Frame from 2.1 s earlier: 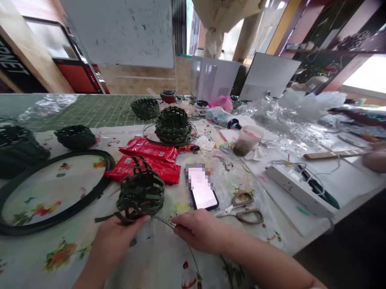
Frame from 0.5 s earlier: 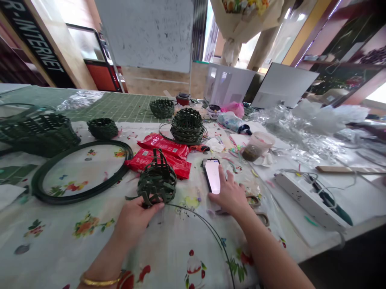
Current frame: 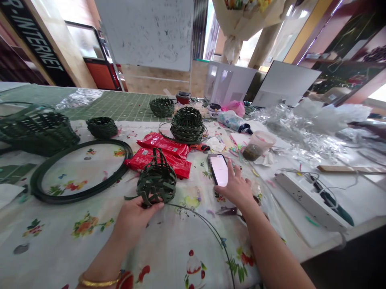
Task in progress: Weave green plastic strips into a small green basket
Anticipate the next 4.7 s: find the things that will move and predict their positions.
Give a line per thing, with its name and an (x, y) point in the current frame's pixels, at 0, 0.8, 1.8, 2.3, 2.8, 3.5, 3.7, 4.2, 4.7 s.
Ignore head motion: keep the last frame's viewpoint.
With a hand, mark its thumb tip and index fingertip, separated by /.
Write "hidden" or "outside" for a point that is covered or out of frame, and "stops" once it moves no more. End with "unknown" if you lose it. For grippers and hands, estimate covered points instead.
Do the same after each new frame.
small unfinished green woven basket: (157, 181) (157, 181) (157, 183) (137, 173) (143, 176) (152, 179) (156, 181) (161, 182) (160, 183)
long green plastic weaving strips: (199, 216) (190, 211) (183, 208) (185, 201) (210, 181) (195, 213) (200, 216) stops
left hand: (163, 203)/(159, 200) (163, 202)/(159, 200) (163, 202)/(160, 200) (147, 193)/(144, 190) unknown
right hand: (217, 186)/(229, 160) (185, 215)/(184, 211) (187, 211)/(185, 213) (187, 205)/(185, 210) (217, 176)/(217, 194) (185, 215)/(177, 200) (185, 212)/(177, 203) (184, 213)/(177, 204) (198, 194)/(193, 183)

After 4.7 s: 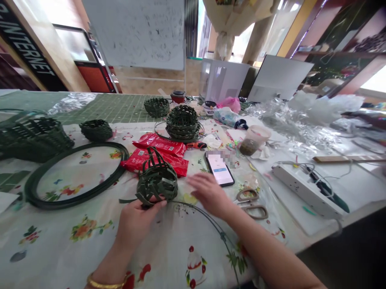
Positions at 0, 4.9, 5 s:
long green plastic weaving strips: (200, 212) hidden (192, 200)
right hand: (196, 191)/(190, 180) (201, 191)/(196, 187) (195, 205)/(189, 202)

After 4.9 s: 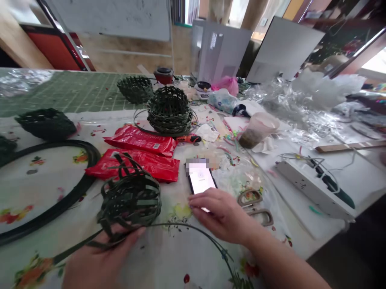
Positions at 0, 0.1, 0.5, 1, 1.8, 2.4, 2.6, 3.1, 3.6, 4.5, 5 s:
long green plastic weaving strips: hidden (185, 229) (179, 256) (187, 263) (191, 267) (196, 272) (197, 271) (197, 272) (196, 245) (203, 235) (197, 239)
right hand: (197, 213)/(189, 207) (189, 240)/(180, 231) (181, 254)/(168, 251) (175, 251)/(158, 245) (175, 253)/(154, 242) (178, 251)/(153, 245) (178, 252)/(153, 244) (178, 249)/(153, 243) (181, 244)/(164, 238) (184, 234)/(174, 227) (183, 239)/(171, 231)

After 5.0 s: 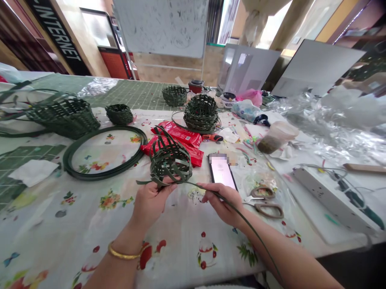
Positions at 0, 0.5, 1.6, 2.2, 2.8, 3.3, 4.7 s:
small unfinished green woven basket: (171, 162) (171, 162) (175, 169) (175, 170) (167, 166) (169, 168) (180, 178)
long green plastic weaving strips: (218, 195) (218, 197) (224, 187) (221, 202) (213, 217) (207, 207) (218, 207)
left hand: (175, 184)/(176, 179) (175, 184)/(175, 178) (177, 189)/(179, 183) (179, 187)/(176, 184) (174, 183)/(171, 179) (176, 186)/(174, 185) (184, 197)/(180, 203)
right hand: (209, 195)/(201, 186) (207, 195)/(200, 185) (211, 182)/(206, 179) (207, 197)/(202, 190) (200, 205)/(190, 197) (202, 209)/(189, 199) (202, 203)/(195, 190)

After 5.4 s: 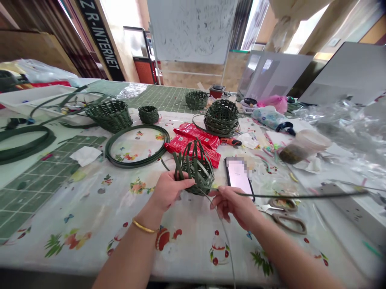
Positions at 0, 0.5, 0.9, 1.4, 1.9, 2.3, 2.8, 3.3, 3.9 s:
long green plastic weaving strips: (232, 194) (225, 201) (230, 205) (237, 196) (239, 200) (240, 200) (226, 216) (233, 204) (229, 207)
left hand: (196, 180)/(190, 180) (196, 179)/(191, 180) (197, 180)/(191, 181) (190, 173)/(194, 178) (191, 173)/(189, 164) (199, 185)/(208, 171) (195, 182)/(197, 166) (199, 187)/(198, 180) (201, 184)/(197, 185)
right hand: (219, 186)/(211, 196) (210, 199)/(206, 185) (210, 194)/(204, 191) (214, 186)/(211, 186) (213, 189)/(210, 189) (214, 187)/(210, 186) (206, 195)/(201, 192) (211, 187)/(208, 187) (207, 192)/(203, 189)

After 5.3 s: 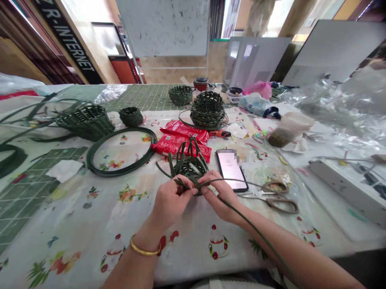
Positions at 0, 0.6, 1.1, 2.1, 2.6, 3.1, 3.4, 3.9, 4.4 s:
small unfinished green woven basket: (191, 169) (188, 167) (190, 170) (188, 171) (184, 169) (185, 171) (183, 172) (186, 171) (186, 170)
long green plastic weaving strips: (224, 201) (223, 203) (229, 194) (231, 186) (233, 185) (233, 194) (235, 198) (234, 196) (239, 186)
left hand: (194, 188)/(191, 189) (191, 185)/(187, 184) (191, 192)/(188, 190) (184, 188)/(178, 167) (192, 185)/(191, 171) (191, 184)/(187, 173) (191, 185)/(188, 178) (194, 192)/(192, 190) (192, 184)/(191, 189)
right hand: (204, 188)/(197, 185) (202, 191)/(202, 184) (204, 187)/(205, 188) (201, 183)/(205, 186) (202, 182)/(205, 186) (200, 183)/(203, 189) (201, 184)/(203, 189) (201, 184)/(204, 189) (203, 181)/(205, 186)

